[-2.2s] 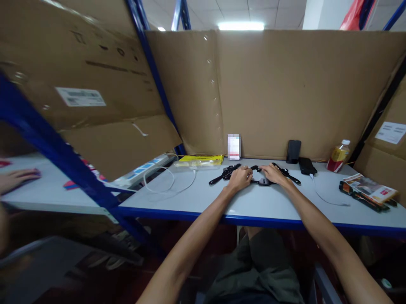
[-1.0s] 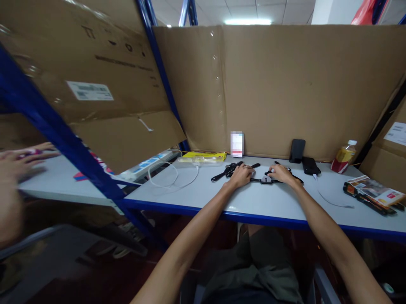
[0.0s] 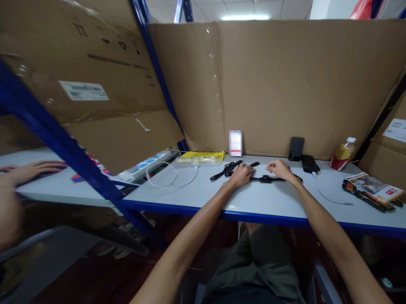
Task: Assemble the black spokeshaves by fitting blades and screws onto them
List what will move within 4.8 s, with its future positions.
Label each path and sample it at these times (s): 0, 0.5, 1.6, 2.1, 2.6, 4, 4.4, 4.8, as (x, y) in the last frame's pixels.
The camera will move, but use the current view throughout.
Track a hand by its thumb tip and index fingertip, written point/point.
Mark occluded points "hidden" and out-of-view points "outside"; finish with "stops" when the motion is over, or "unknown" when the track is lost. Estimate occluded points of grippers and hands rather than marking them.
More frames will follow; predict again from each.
left hand: (249, 174)/(256, 171) (249, 173)/(255, 169) (244, 170)/(250, 169) (254, 171)/(255, 169) (258, 179)/(260, 176) (265, 180)/(264, 176) stops
right hand: (267, 169)/(266, 171) (267, 168)/(266, 169) (268, 166)/(266, 167) (258, 170)/(258, 171) (264, 170)/(264, 172) (266, 173)/(265, 175) (266, 173)/(267, 175) unknown

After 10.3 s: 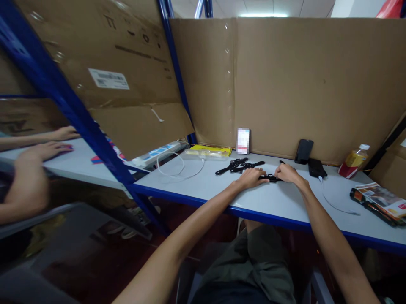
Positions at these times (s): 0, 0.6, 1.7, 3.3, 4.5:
left hand: (268, 181)/(266, 177) (269, 181)/(266, 177) (269, 181)/(266, 177) (268, 180)/(264, 178) (249, 169)/(251, 168)
right hand: (279, 176)/(276, 178) (276, 174)/(275, 176) (269, 173)/(274, 177) (269, 173)/(270, 175) (287, 169)/(286, 170)

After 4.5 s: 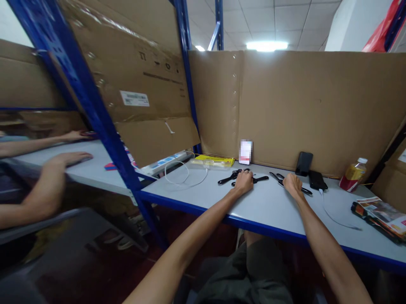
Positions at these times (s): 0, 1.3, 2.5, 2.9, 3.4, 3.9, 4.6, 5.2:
black spokeshave: (252, 181) (266, 192) stops
left hand: (250, 179)/(252, 178) (250, 181)/(251, 177) (242, 171)/(246, 170) (250, 179)/(257, 176) (250, 179)/(252, 179) (264, 179)/(261, 181) (238, 171)/(242, 171) (243, 176)/(244, 174)
right hand: (287, 180)/(286, 181) (277, 177)/(279, 182) (267, 188)/(271, 188) (273, 179)/(274, 181) (273, 180)/(273, 182) (262, 182)/(263, 183) (278, 176)/(278, 178) (274, 184)/(273, 184)

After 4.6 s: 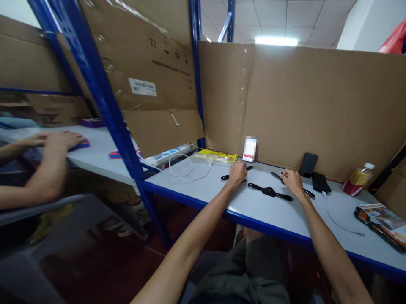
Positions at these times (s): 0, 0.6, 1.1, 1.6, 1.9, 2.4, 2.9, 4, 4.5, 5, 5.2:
silver spokeshave blade: hidden hidden hidden (263, 177) (274, 179) (272, 184) (273, 187) hidden hidden hidden hidden
left hand: (242, 169)/(246, 168) (246, 174)/(247, 172) (254, 165)/(252, 173) (262, 165)/(263, 175) (265, 178)/(260, 183) (265, 180)/(261, 186) stops
right hand: (281, 176)/(281, 178) (277, 184)/(276, 183) (271, 179)/(270, 179) (260, 183)/(262, 184) (276, 179)/(277, 178) (274, 185)/(275, 182) (275, 187)/(273, 183) (275, 189)/(273, 190) (281, 182)/(279, 180) (280, 186)/(278, 186) (278, 188)/(276, 186)

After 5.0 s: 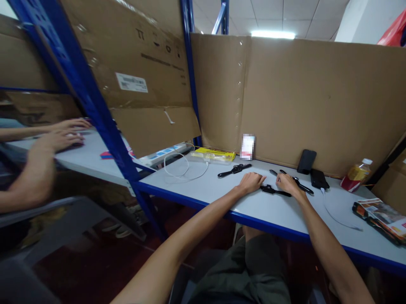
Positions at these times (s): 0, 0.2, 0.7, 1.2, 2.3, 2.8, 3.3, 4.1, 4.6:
right hand: (278, 183)/(277, 183) (277, 186)/(275, 183) (269, 182)/(268, 184) (268, 183)/(268, 185) (270, 183)/(266, 184) (269, 183)/(268, 185) stops

